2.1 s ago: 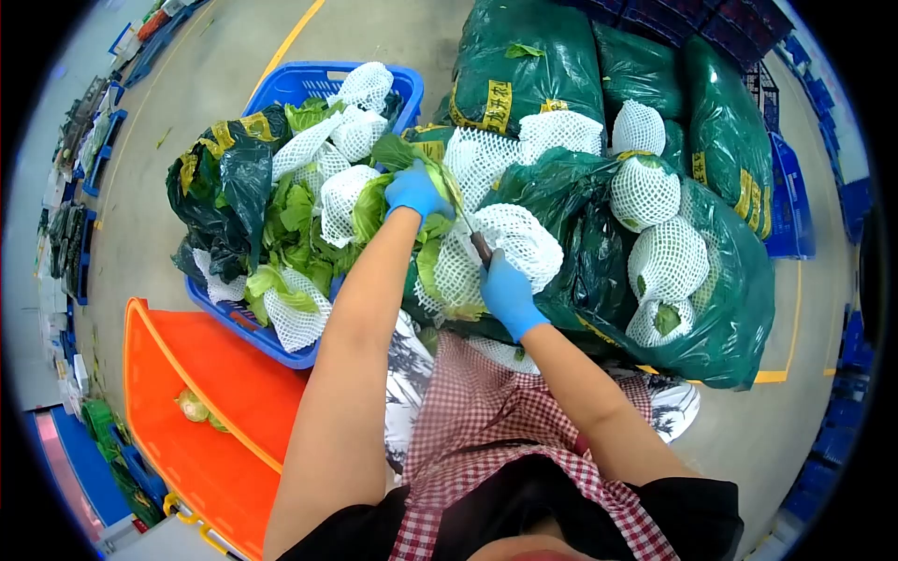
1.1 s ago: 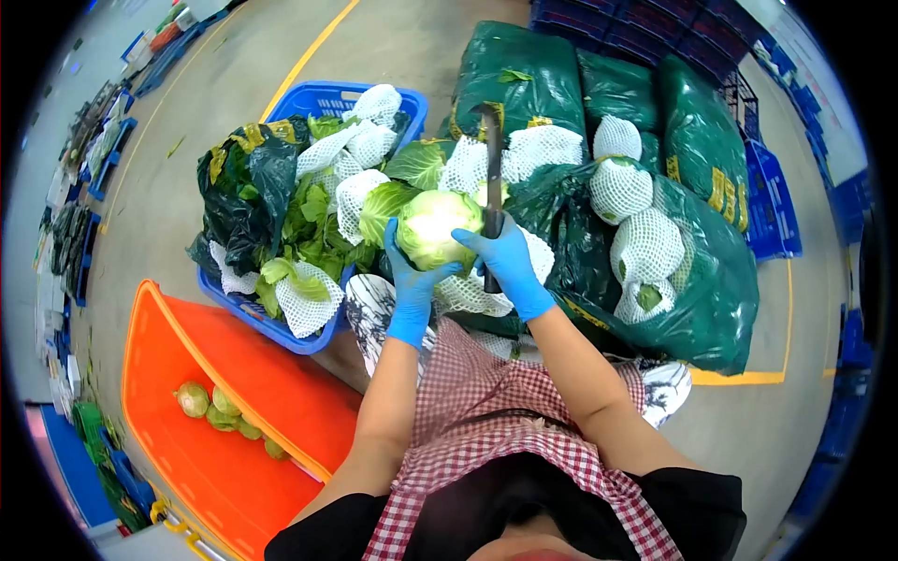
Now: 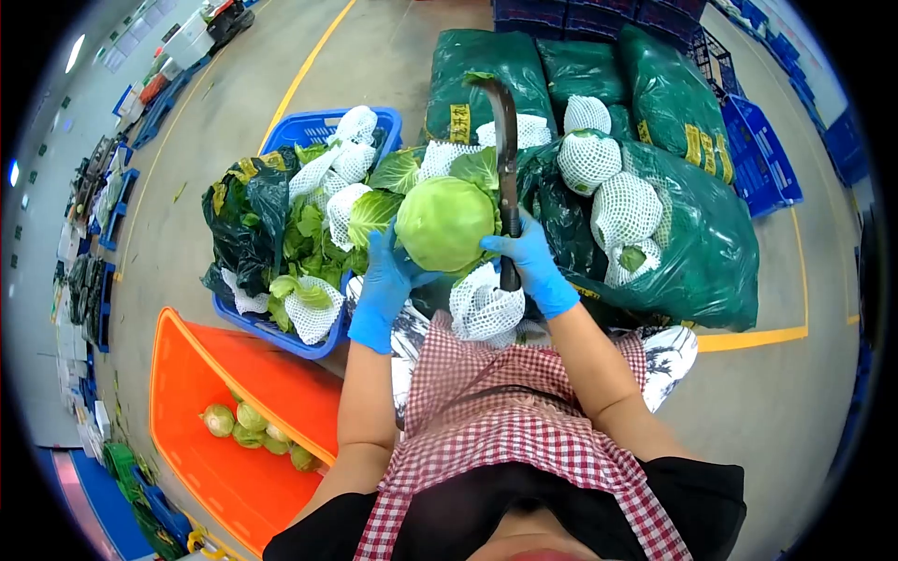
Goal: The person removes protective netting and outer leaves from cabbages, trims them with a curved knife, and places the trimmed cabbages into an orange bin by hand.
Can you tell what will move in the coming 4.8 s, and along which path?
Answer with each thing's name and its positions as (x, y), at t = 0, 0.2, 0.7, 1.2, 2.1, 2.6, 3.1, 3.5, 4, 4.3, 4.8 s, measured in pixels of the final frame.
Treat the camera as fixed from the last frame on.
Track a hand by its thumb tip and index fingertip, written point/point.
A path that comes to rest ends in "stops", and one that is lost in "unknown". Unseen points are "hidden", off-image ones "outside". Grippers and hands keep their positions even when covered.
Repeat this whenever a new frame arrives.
curved knife: (508, 175) (458, 156) (502, 174) (389, 174) (357, 229) (426, 242) (362, 220) (554, 231) (693, 257) (682, 241) (648, 184)
green cabbage: (445, 224) (440, 238) (408, 262) (365, 265) (379, 306) (349, 335) (232, 403) hidden hidden hidden hidden
green cabbage: (627, 210) (627, 210) (627, 210) (627, 210) (627, 210) (627, 210) (627, 210) (627, 210) (630, 205) (643, 201) (628, 207)
white foam net: (627, 210) (627, 210) (627, 210) (627, 210) (627, 210) (627, 210) (627, 210) (627, 210) (630, 205) (643, 201) (628, 207)
cabbage leaf: hidden hidden (467, 192) (481, 171) stops
small cabbage leaf: hidden hidden hidden hidden hidden (432, 279) (357, 194) hidden hidden hidden hidden
left hand: (388, 225)/(424, 221) (393, 248)/(436, 226) (380, 269)/(402, 241) (323, 292)/(356, 253) (335, 332)/(365, 284) (362, 345)/(362, 306) (237, 418)/(228, 400) (224, 378)/(223, 369) (622, 217)/(604, 225) (595, 163)/(586, 175) (502, 228)/(484, 211)
right hand: (482, 236)/(487, 211) (464, 243)/(476, 209) (482, 203)/(479, 202) (380, 222)/(400, 215) (407, 288)/(408, 263) (443, 287)/(434, 279) (370, 265)/(380, 256) (547, 275)/(555, 277) (667, 280)/(669, 284) (657, 268)/(660, 275) (637, 198)/(649, 198)

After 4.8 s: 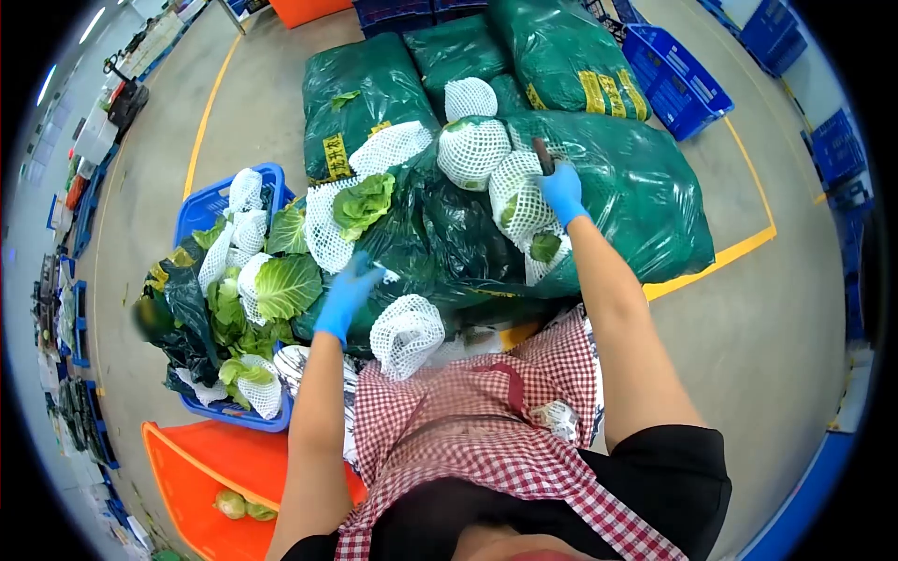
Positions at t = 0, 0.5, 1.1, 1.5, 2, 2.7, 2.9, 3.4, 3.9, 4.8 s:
curved knife: (543, 157) (433, 175) (301, 261) (379, 235) (422, 248) (427, 260) (418, 251) (355, 266) (354, 243) (395, 253)
green cabbage: (523, 194) (494, 203) (357, 250) (342, 260) (343, 263) (334, 257) (320, 272) (322, 256) (328, 252) (310, 274)
white foam net: (523, 194) (483, 237) (371, 256) (359, 272) (391, 270) (396, 274) (381, 274) (365, 294) stops
left hand: (383, 270)/(365, 254) (391, 272)/(392, 266) (343, 283)/(357, 282) (342, 269)/(304, 253) (347, 291)/(301, 251) (364, 272)/(310, 242) (333, 292)/(293, 260) (350, 278)/(294, 248) (354, 271)/(303, 240) (332, 305)/(286, 275)
right hand: (534, 177)/(549, 172) (429, 242)/(433, 237) (305, 283)/(314, 271) (372, 256)/(386, 245) (421, 268)/(428, 262) (425, 282)/(434, 279) (415, 273)/(424, 269) (370, 283)/(384, 275) (374, 264)/(388, 254) (412, 286)/(422, 287)

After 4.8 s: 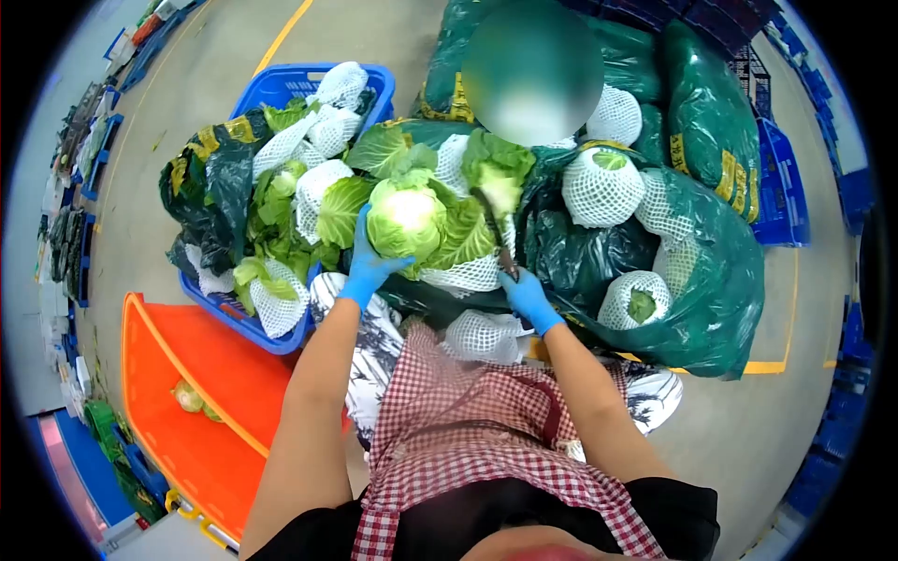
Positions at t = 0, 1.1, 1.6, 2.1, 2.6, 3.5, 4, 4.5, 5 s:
curved knife: (495, 231) (418, 191) (466, 217) (500, 211) (359, 142) (170, 292) (186, 299) (277, 281) (495, 325)
green cabbage: (407, 219) (365, 214) (349, 257) (381, 287) (276, 336) (208, 356) (207, 362) (188, 360) (160, 395)
large cabbage leaf: hidden hidden hidden (422, 205) (392, 185) (294, 155) stops
left hand: (414, 262)/(372, 205) (348, 233)/(337, 226) (312, 270)/(338, 238) (316, 311)/(369, 267) (251, 336)/(265, 308) (193, 377)/(212, 333) (194, 384)/(204, 342) (180, 394)/(185, 349) (153, 408)/(153, 390)
right hand: (500, 274)/(505, 277) (398, 204)/(400, 209) (436, 252)/(437, 242) (437, 319)/(460, 263) (351, 207)/(358, 193) (199, 358)/(208, 317) (202, 339)/(212, 332) (289, 329)/(296, 316) (480, 309)/(480, 299)

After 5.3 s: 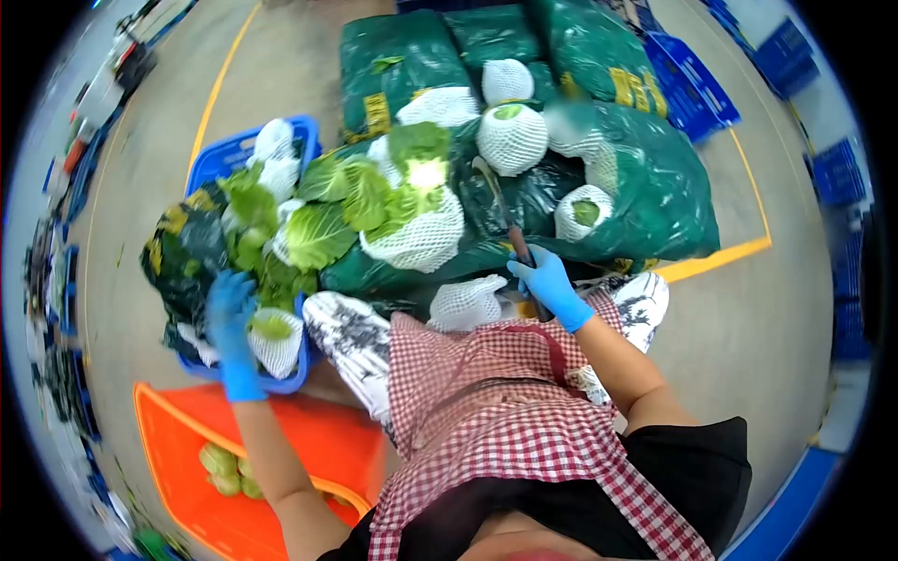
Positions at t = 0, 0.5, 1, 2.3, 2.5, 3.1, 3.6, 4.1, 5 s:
curved knife: (508, 224) (618, 201) (585, 143) (525, 165) (535, 176) (510, 179) (494, 191) (467, 199) (453, 192)
green cabbage: (512, 139) (511, 136) (509, 145) (475, 203) (474, 205) (446, 199) (422, 195) (426, 194) (414, 201)
white foam net: (512, 142) (517, 134) (516, 142) (458, 202) (473, 243) (481, 185) (473, 150) stops
left hand: (227, 290)/(228, 271) (540, 150)/(521, 111) (501, 134)/(500, 133) (480, 246)/(481, 242) (425, 263)/(415, 262) (471, 218)/(450, 161) (434, 206)/(402, 154) (438, 197)/(409, 150) (423, 212)/(389, 169)
right hand: (510, 265)/(515, 260) (607, 231)/(605, 228) (569, 178)/(570, 180) (513, 208)/(515, 213) (527, 217)/(533, 221) (488, 205)/(489, 203) (490, 211)/(507, 211) (477, 226)/(488, 222) (460, 220)/(466, 219)

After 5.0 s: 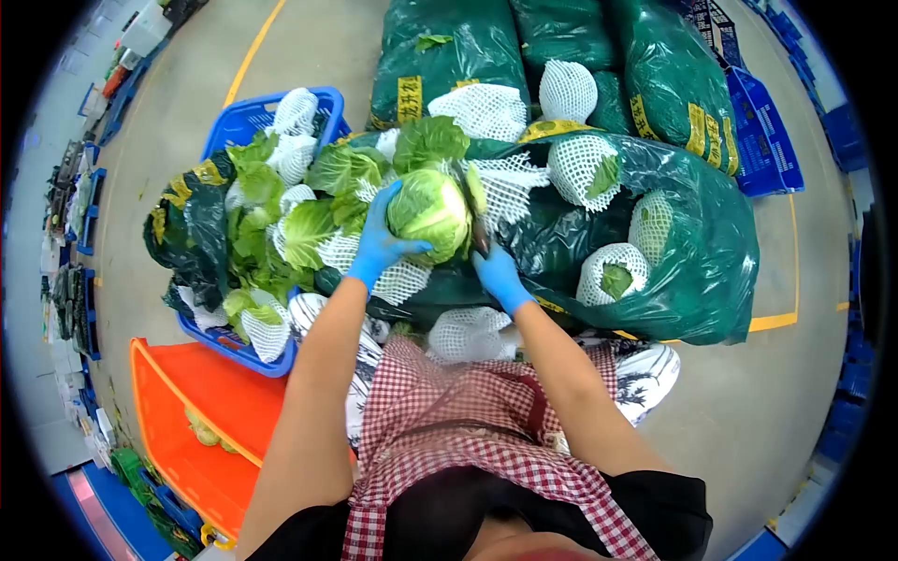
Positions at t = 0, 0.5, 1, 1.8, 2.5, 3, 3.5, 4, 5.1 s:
curved knife: (474, 217) (454, 229) (428, 194) (412, 171) (459, 151) (354, 219) (448, 138) (384, 228) (285, 412)
green cabbage: (429, 216) (403, 210) (387, 221) (364, 233) (361, 250) (367, 246) (355, 256) (350, 270) (364, 304)
cabbage leaf: hidden hidden hidden hidden hidden hidden (402, 180) (445, 162) (445, 162)
left hand: (428, 245)/(400, 185) (403, 212)/(370, 179) (380, 218)/(363, 196) (333, 245)/(317, 231) (354, 290)/(306, 240) (366, 278)/(326, 214) (339, 294)/(303, 248) (322, 282)/(309, 266) (312, 339)/(347, 312)
right hand: (473, 253)/(483, 250) (451, 259)/(464, 252) (408, 218)/(422, 222) (388, 198)/(410, 204) (454, 181)/(467, 169) (354, 246)/(374, 220) (432, 163)/(444, 165) (368, 261)/(378, 255) (342, 387)/(330, 371)

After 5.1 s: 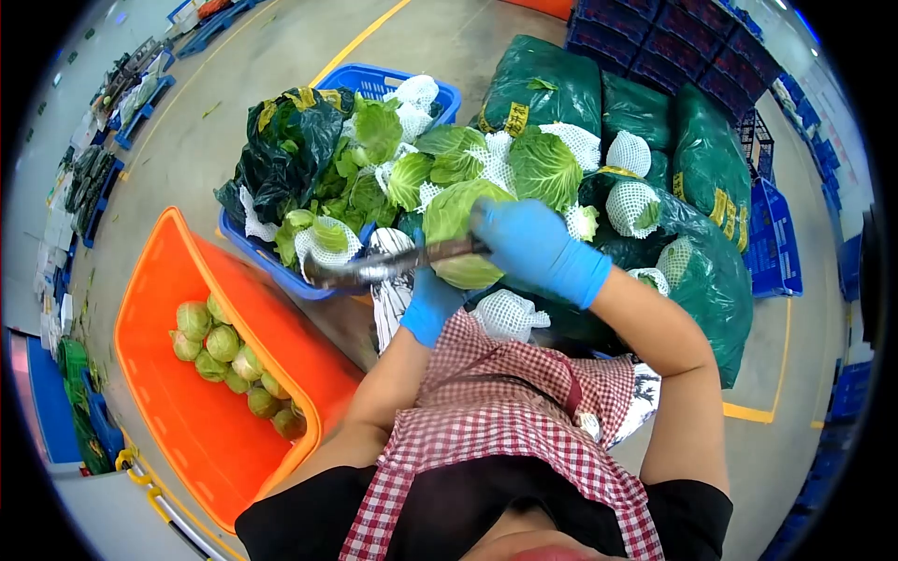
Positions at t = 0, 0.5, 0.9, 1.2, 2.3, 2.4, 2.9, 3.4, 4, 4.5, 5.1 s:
curved knife: (407, 262) (393, 287) (425, 139) (547, 120) (536, 108) (535, 116) (514, 123) (431, 252) (515, 178) (554, 128) (370, 153)
green cabbage: (467, 234) (451, 244) (460, 252) (449, 258) (449, 269) (451, 276) (454, 293) (486, 335) (477, 341) (454, 330) (380, 291)
cabbage leaf: hidden (436, 221) (436, 211) (509, 169) (518, 141) (518, 141) hidden hidden hidden hidden hidden
cabbage leaf: hidden hidden hidden hidden (512, 195) (518, 199) (516, 167) stops
cabbage leaf: hidden hidden hidden hidden hidden hidden hidden (474, 289) (506, 263) (512, 226) (362, 179)
left hand: (430, 233)/(466, 224) (420, 242)/(458, 233) (406, 244)/(448, 232) (409, 250)/(440, 232) (417, 252)/(441, 234) (418, 257)/(442, 240) (429, 273)/(460, 258) (465, 283)/(495, 287) (450, 279)/(490, 289) (456, 301)/(487, 292) (361, 274)/(379, 251)
right hand: (486, 247)/(485, 228) (464, 252)/(462, 237) (460, 187)/(473, 186) (534, 143)/(538, 145) (525, 158)/(529, 160) (527, 159)/(531, 161) (514, 162)/(535, 166) (450, 272)/(460, 255) (512, 217)/(516, 220) (522, 153)/(526, 157) (388, 221)/(394, 228)

